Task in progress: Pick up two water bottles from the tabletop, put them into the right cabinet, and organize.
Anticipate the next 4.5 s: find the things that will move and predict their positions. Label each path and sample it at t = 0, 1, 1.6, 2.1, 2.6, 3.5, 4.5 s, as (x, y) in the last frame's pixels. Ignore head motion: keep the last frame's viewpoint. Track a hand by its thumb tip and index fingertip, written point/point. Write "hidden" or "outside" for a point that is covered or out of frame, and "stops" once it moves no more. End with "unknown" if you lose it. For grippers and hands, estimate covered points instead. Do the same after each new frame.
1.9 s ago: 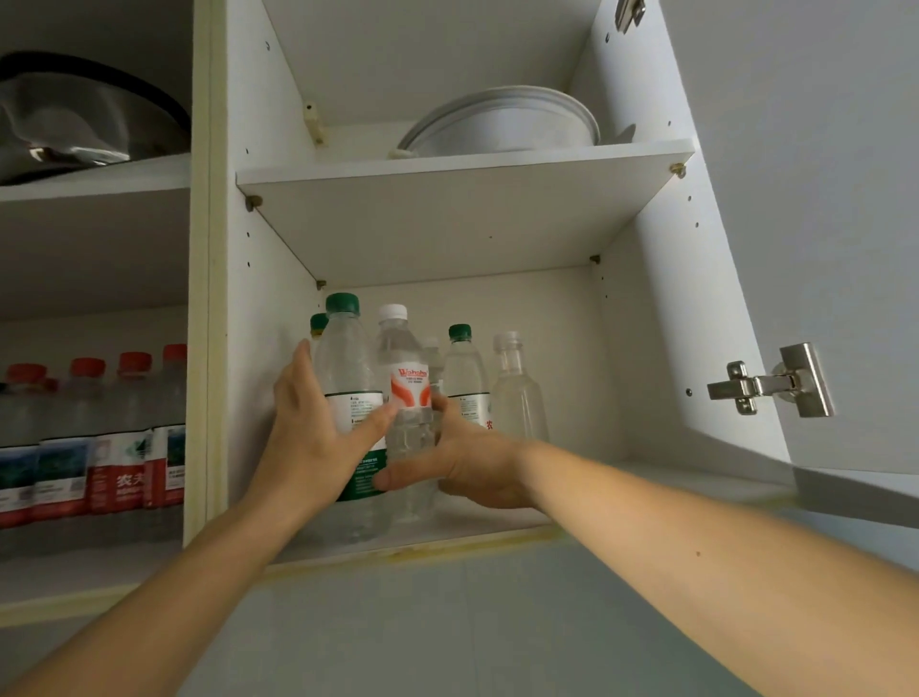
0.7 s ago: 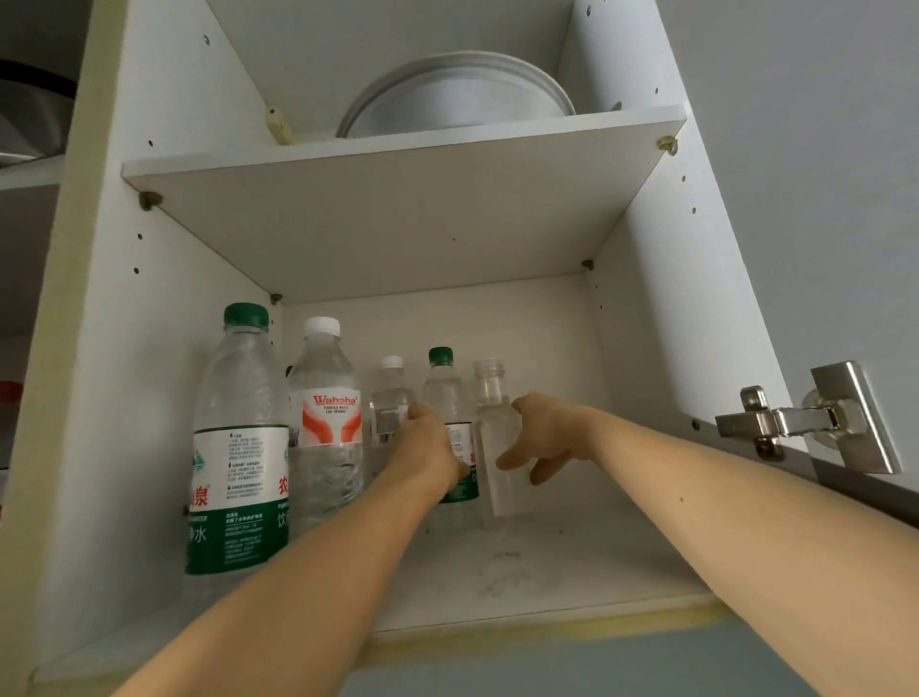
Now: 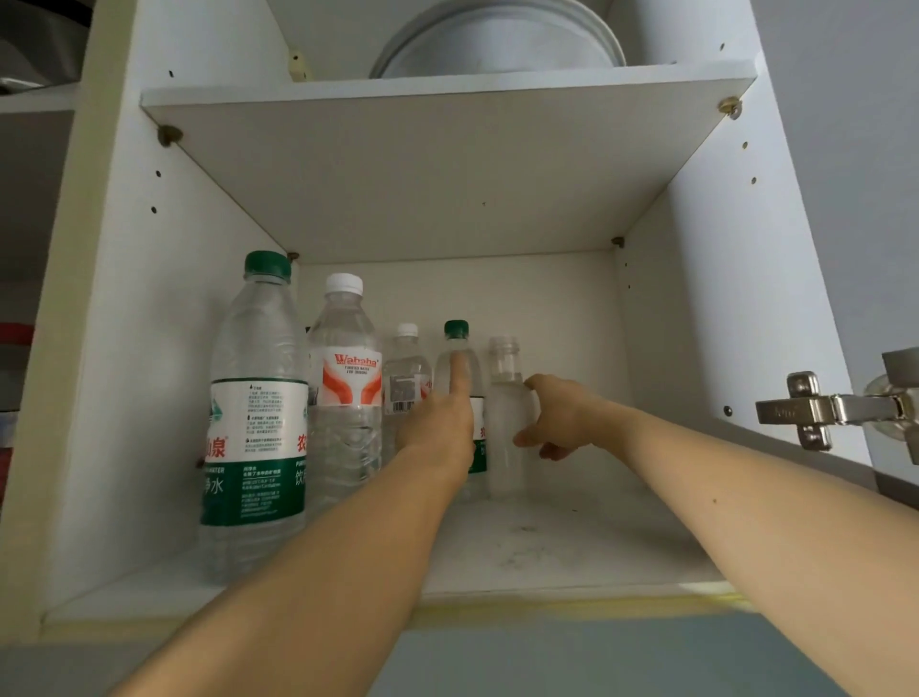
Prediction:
green-label water bottle with green cap: (256, 420) (267, 410) (408, 402) (557, 399) stops
white-capped Wahaha bottle with red label: (345, 395) (354, 401) (494, 397) (634, 386) (618, 395) (611, 397) (609, 398)
clear capless bottle: (508, 417) (493, 372) stops
left hand: (445, 440)/(461, 346) (315, 438)/(217, 321) (442, 423)/(363, 326) (592, 428)/(536, 343) (586, 438)/(557, 383) (577, 464)/(573, 360) (557, 447)/(555, 369)
right hand: (515, 440)/(524, 396) (301, 454)/(334, 391) (447, 441)/(474, 387) (591, 430)/(644, 379) (594, 423)/(639, 382) (615, 441)/(598, 345) (634, 406)/(623, 360)

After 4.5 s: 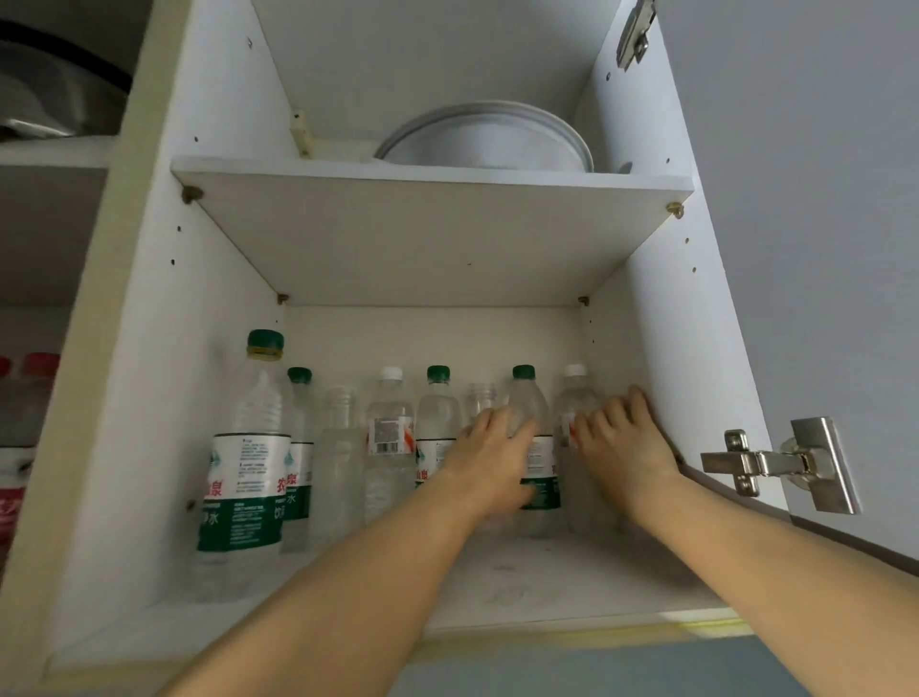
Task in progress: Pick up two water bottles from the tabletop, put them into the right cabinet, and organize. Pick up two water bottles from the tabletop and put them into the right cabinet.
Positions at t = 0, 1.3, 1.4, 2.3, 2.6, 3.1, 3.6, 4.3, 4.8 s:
green-label water bottle with green cap: (534, 448) hidden hidden hidden hidden hidden hidden hidden (455, 487)
white-capped Wahaha bottle with red label: (577, 443) hidden hidden hidden hidden hidden hidden hidden (543, 443)

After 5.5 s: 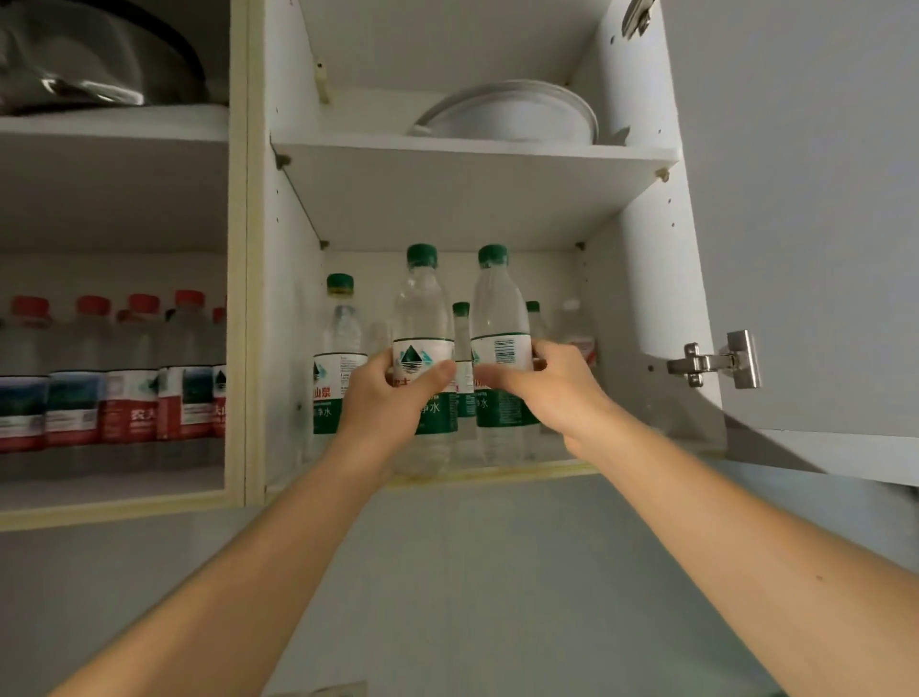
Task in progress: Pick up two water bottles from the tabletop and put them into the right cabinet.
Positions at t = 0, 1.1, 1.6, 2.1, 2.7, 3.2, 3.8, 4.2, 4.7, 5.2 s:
green-label water bottle with green cap: (503, 359) (479, 384) stops
green-label water bottle with green cap: outside outside outside outside outside outside outside outside outside (619, 665)
clear unlabeled bottle with white cap: outside outside outside outside hidden outside outside outside outside (475, 623)
left hand: (448, 360)/(430, 357) (386, 482)/(378, 474) outside outside outside outside outside outside outside (499, 680)/(478, 606)
right hand: (470, 366)/(491, 350) (474, 541)/(471, 498) outside outside outside outside outside outside outside outside/(591, 648)

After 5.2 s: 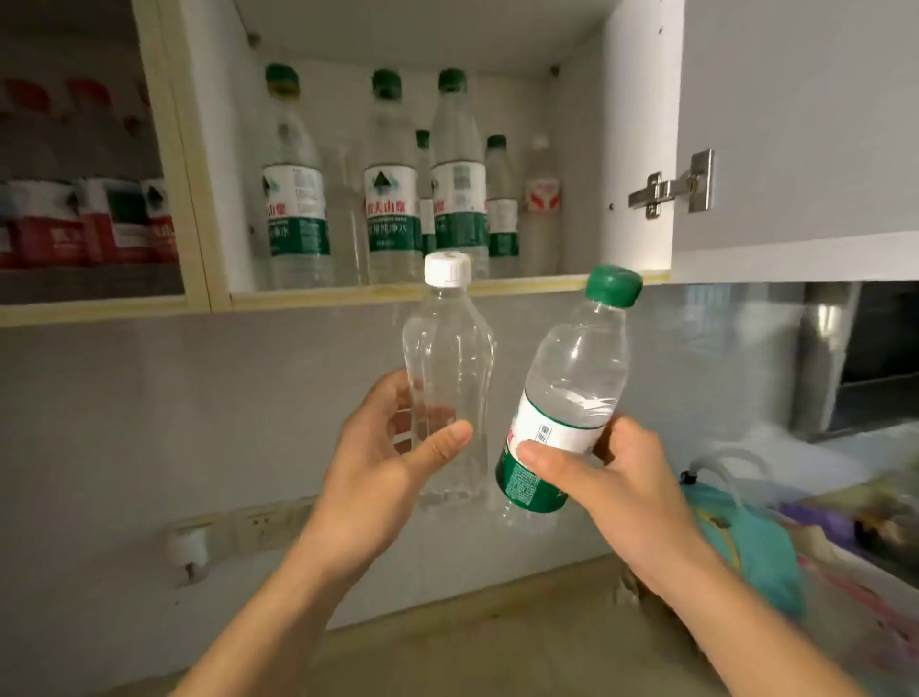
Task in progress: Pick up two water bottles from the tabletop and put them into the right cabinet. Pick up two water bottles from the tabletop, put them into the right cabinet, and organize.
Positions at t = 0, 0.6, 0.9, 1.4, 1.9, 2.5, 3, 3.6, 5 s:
green-label water bottle with green cap: (564, 402) (578, 128) (549, 186) (548, 191) (539, 190) stops
clear unlabeled bottle with white cap: (448, 381) (465, 153) (457, 181) (473, 192) (487, 201) hidden hidden hidden hidden
left hand: (466, 427)/(448, 383) (484, 171)/(469, 149) (473, 187)/(460, 182) (490, 200)/(472, 194) (455, 241)/(454, 229) outside outside outside outside
right hand: (526, 457)/(540, 409) (537, 164)/(563, 145) (517, 200)/(535, 188) (522, 207)/(547, 194) (527, 297)/(536, 258) outside outside outside outside

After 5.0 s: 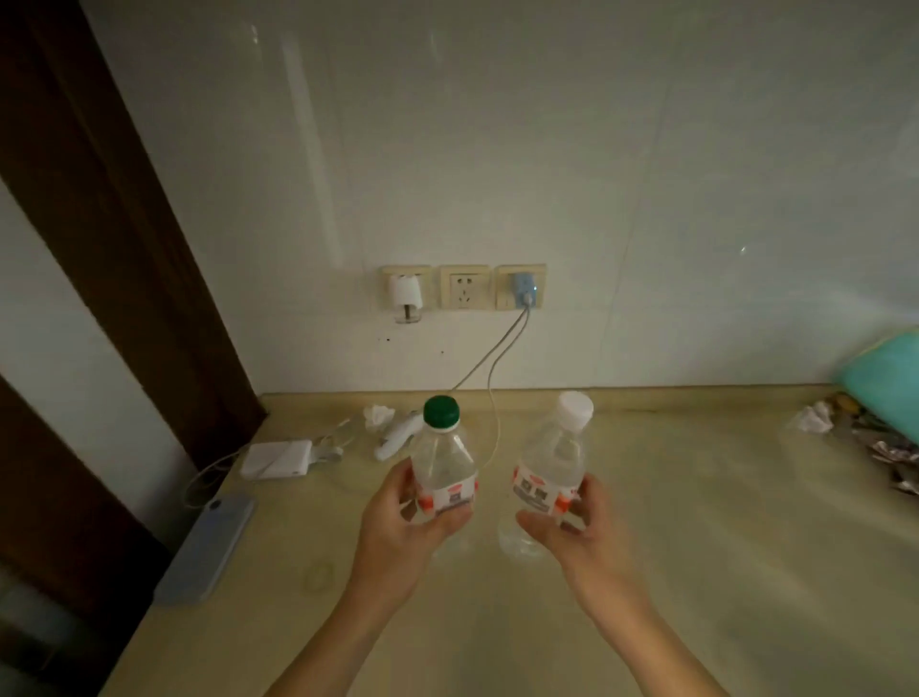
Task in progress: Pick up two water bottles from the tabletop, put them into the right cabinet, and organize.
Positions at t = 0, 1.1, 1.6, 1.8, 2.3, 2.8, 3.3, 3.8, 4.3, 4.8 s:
red-label water bottle with green cap: (444, 474) outside outside outside outside stops
red-label water bottle with white cap: (546, 477) hidden outside outside outside outside stops
left hand: (471, 513)/(443, 465) outside outside outside outside outside outside outside outside outside
right hand: (518, 523)/(544, 478) outside outside outside outside outside outside outside outside outside

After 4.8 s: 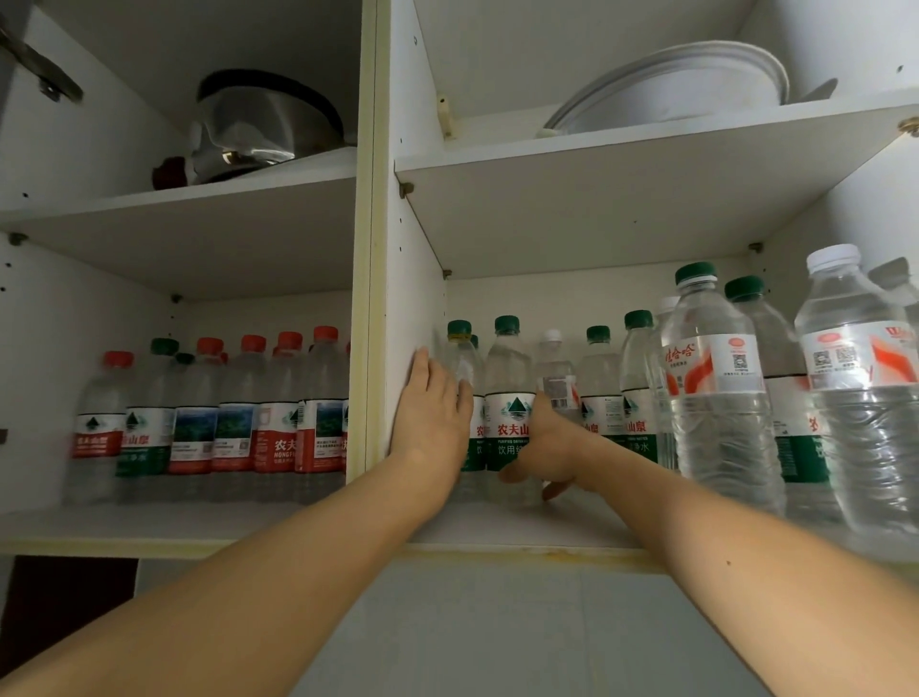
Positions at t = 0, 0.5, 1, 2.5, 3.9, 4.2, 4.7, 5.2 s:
green-label bottle with yellow neck ring: (462, 410) (461, 408) (496, 381) stops
green-label water bottle with green cap: (507, 410) (509, 410) (569, 395) stops
clear unlabeled bottle with white cap: (665, 359) (665, 359) (665, 359) (665, 359) (665, 359) (665, 359) (665, 359) (706, 400)
red-label water bottle with green cap: (717, 395) (717, 395) (717, 395) (550, 405) (488, 405) stops
red-label water bottle with white cap: (866, 391) (866, 391) (866, 391) (626, 399) (566, 402) (568, 403) (572, 393) (572, 393)
left hand: (456, 448)/(466, 364) (455, 452)/(461, 387) (679, 398)/(626, 357) (588, 428)/(571, 389) (524, 434)/(511, 384) (529, 428)/(506, 382) (601, 391)/(546, 306) (745, 414)/(648, 324)
right hand: (504, 480)/(522, 411) (495, 474)/(521, 404) (762, 381)/(748, 357) (599, 446)/(622, 389) (553, 461)/(544, 399) (551, 456)/(544, 406) (652, 409)/(662, 382) (723, 458)/(763, 326)

